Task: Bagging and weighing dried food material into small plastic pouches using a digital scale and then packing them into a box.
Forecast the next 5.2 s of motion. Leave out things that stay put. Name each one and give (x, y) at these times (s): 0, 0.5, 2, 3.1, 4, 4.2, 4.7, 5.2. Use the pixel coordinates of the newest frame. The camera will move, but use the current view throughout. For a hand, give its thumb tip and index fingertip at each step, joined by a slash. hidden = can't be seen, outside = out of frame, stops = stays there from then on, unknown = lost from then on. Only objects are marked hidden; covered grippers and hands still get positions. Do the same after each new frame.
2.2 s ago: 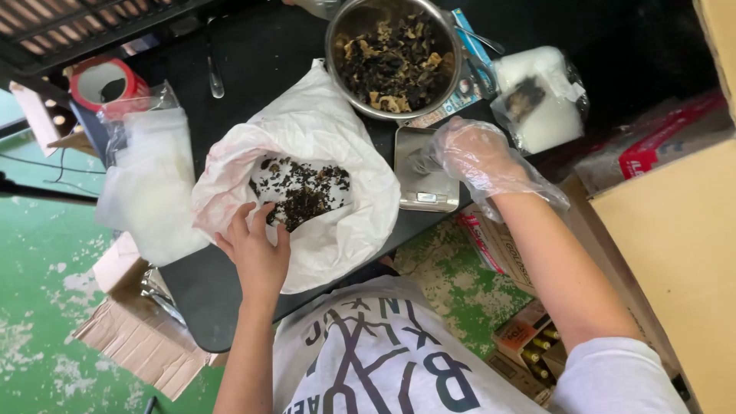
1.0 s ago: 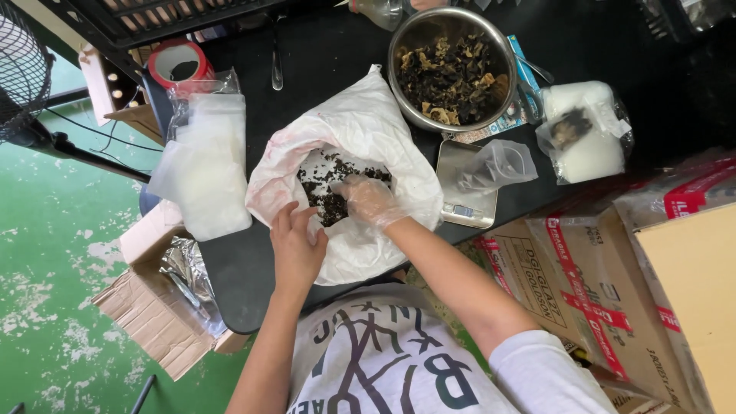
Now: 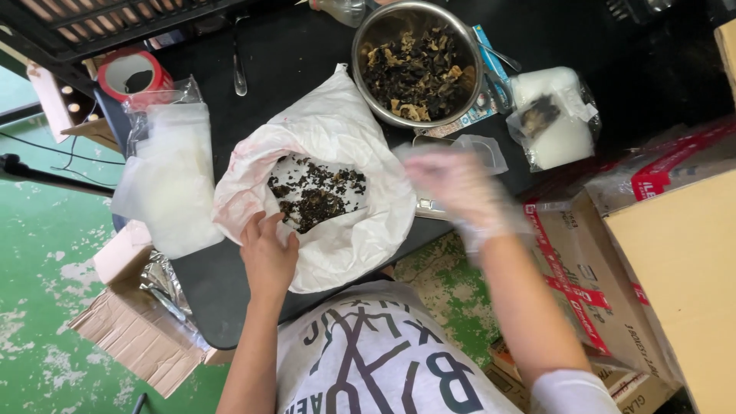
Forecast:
small clear plastic pouch: (478, 153) (478, 153) (466, 162) (465, 198) (435, 314) (437, 315) (450, 309) (437, 275)
left hand: (290, 236)/(281, 218) (289, 243)/(283, 221) (294, 242)/(289, 222) (407, 227)/(387, 173) (456, 280)/(455, 264) (460, 284)/(454, 272) (425, 261)/(433, 289) (424, 233)/(434, 248)
right hand: (396, 170)/(393, 162) (329, 204)/(330, 197) (487, 156)/(496, 133) (477, 176)/(480, 188) (417, 263)/(434, 270) (423, 257)/(450, 274) (454, 262)/(464, 279) (456, 236)/(456, 251)

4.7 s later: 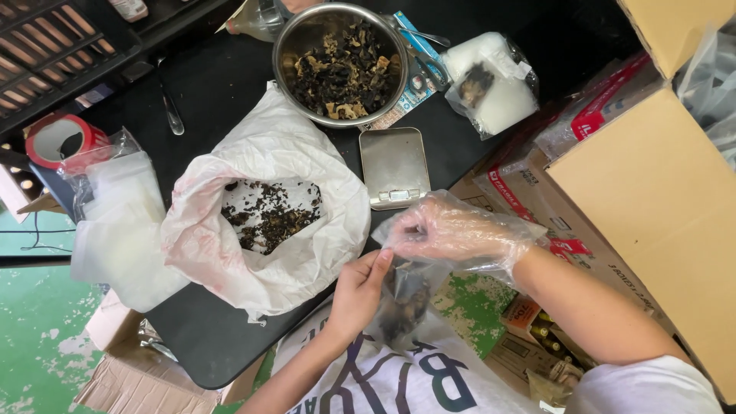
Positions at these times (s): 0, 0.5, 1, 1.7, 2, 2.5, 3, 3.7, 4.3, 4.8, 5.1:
small clear plastic pouch: (406, 293) (388, 264) (365, 222) (403, 188) (476, 129) (483, 118) stops
small clear plastic pouch: hidden hidden hidden hidden hidden hidden (123, 236) (200, 195) (217, 156) (273, 170) (287, 153)
left hand: (383, 253)/(398, 277) (373, 226)/(386, 238) (344, 187)/(359, 197) (389, 150)/(395, 150) (423, 128)/(420, 124) (354, 177)/(349, 161) (171, 246)/(151, 241) (229, 219)/(223, 215) (247, 170)/(240, 173) (236, 180)/(233, 175) (212, 181)/(220, 168)
right hand: (394, 248)/(407, 262) (397, 222)/(400, 236) (403, 214)/(405, 220) (446, 176)/(447, 180) (488, 140)/(484, 142) (383, 166)/(382, 159) (207, 254)/(203, 240) (222, 217)/(218, 223) (282, 176)/(283, 173) (319, 172)/(282, 171) (330, 176)/(312, 171)

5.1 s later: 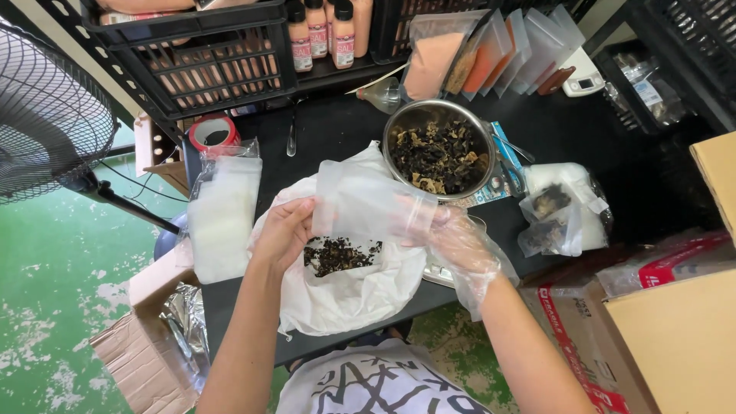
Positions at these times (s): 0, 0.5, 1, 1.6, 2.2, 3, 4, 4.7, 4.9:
small clear plastic pouch: (374, 204) (374, 210) (372, 217) (357, 214) (335, 238) (371, 214) (385, 235) (394, 260) (396, 261)
tan and black dried mushroom clump: hidden hidden hidden hidden hidden (437, 157) (443, 184) (410, 239) (404, 239)
left hand: (313, 204)/(323, 197) (316, 208)/(328, 205) (331, 228)/(338, 218) (315, 212)/(319, 214) (389, 258)/(398, 209) (396, 221)/(368, 174) (403, 251)/(389, 209) (408, 276)/(390, 233) (409, 280)/(390, 228)
right hand: (408, 235)/(395, 226) (411, 225)/(410, 220) (397, 227)/(392, 216) (372, 238)/(376, 218) (381, 239)/(379, 229) (442, 159)/(440, 152) (451, 159)/(449, 159) (398, 219)/(405, 219) (390, 206)/(393, 214)

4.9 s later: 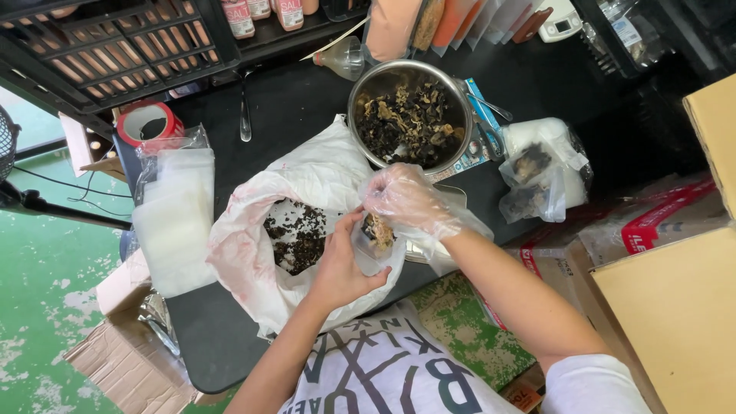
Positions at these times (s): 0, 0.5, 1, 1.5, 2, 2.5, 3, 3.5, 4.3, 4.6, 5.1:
small clear plastic pouch: (373, 251) (351, 248) (355, 297) (356, 302) (352, 299) (333, 295) (345, 291) (343, 310) (212, 273) (205, 273) (212, 288)
tan and black dried mushroom clump: (378, 230) (359, 224) (358, 245) (357, 283) (347, 280) (334, 288) (340, 304) (331, 331) (225, 291) (218, 290) (226, 305)
left hand: (388, 273)/(361, 221) (368, 266)/(339, 210) (350, 262)/(360, 223) (347, 270)/(376, 228) (331, 257)/(327, 262) (321, 241)/(322, 250) (330, 244)/(328, 253) (343, 248)/(342, 252) (171, 256)/(176, 270) (149, 256)/(155, 271) (154, 272)/(160, 288)
right hand: (359, 195)/(363, 204) (354, 238)/(341, 217) (343, 241)/(354, 239) (377, 248)/(350, 250) (346, 255)/(331, 244) (339, 249)/(330, 238) (338, 243)/(344, 236) (330, 244)/(333, 242) (302, 253)/(292, 236) (273, 253)/(265, 223) (269, 259)/(252, 252)

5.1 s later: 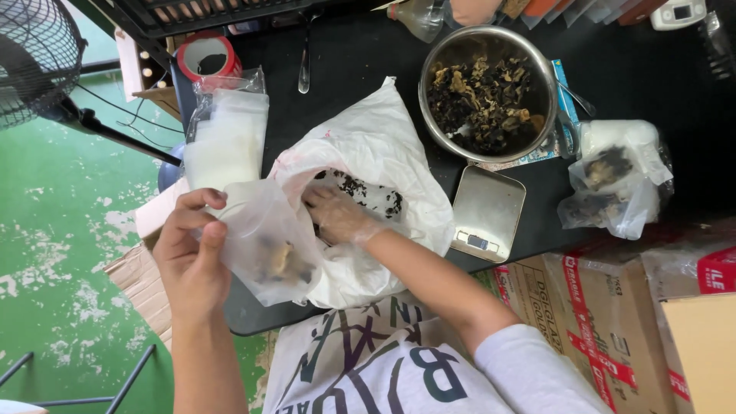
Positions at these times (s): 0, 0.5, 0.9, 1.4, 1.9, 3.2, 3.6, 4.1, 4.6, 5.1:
small clear plastic pouch: (271, 243) (278, 243) (277, 246) (314, 249) (373, 276) (394, 295) (436, 285) (482, 214) (497, 205) (506, 218)
tan and black dried mushroom clump: (284, 262) (290, 264) (290, 267) (321, 269) (372, 291) hidden hidden hidden hidden hidden
left hand: (219, 216)/(221, 232) (232, 214)/(235, 231) (234, 214)/(236, 232) (273, 196)/(275, 215) (360, 218)/(357, 229) (401, 243)/(397, 248) (450, 234)/(444, 234) (461, 178)/(454, 191) (466, 170)/(461, 182) (485, 163)/(480, 175)
right hand: (314, 218)/(298, 208) (356, 189)/(346, 166) (364, 199)/(362, 187) (372, 209)/(367, 195) (378, 212)/(372, 189) (426, 282)/(408, 271) (468, 284)/(450, 245) (490, 131)/(484, 133) (467, 132)/(456, 113) (548, 135)/(506, 122)

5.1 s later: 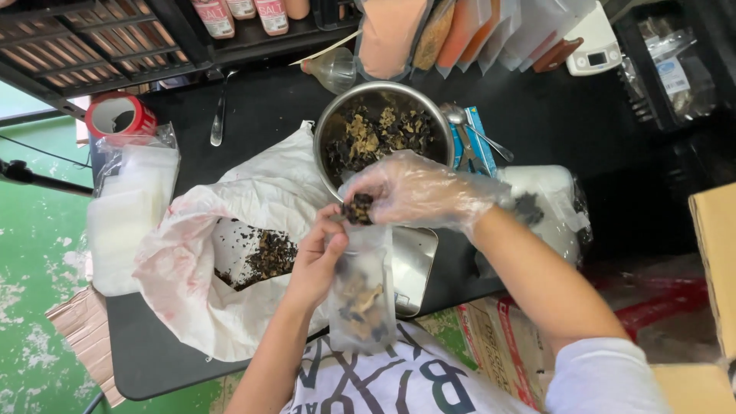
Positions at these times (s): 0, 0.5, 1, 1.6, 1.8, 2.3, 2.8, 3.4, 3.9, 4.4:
small clear plastic pouch: (362, 290) (359, 317) (324, 351) (271, 374) (260, 369) (251, 376) (269, 377) (261, 372) (271, 368) (388, 271)
dark dried mushroom clump: (358, 209) (348, 257) (326, 307) (273, 334) (251, 332) (222, 321) hidden hidden hidden hidden
left hand: (340, 234)/(339, 245) (337, 258)/(337, 267) (317, 298)/(312, 299) (263, 307)/(266, 313) (247, 286)/(254, 296) (255, 370)/(264, 255) (255, 310)/(253, 305) (240, 303)/(251, 322) (267, 287)/(279, 307) (369, 257)/(374, 242)
right hand: (377, 213)/(337, 199) (371, 259)/(346, 259) (322, 299)/(304, 307) (272, 323)/(261, 323) (241, 317)/(240, 316) (219, 340)/(216, 327) (266, 319)/(238, 311) (290, 311)/(279, 318) (288, 311)/(309, 320) (389, 290)/(392, 287)

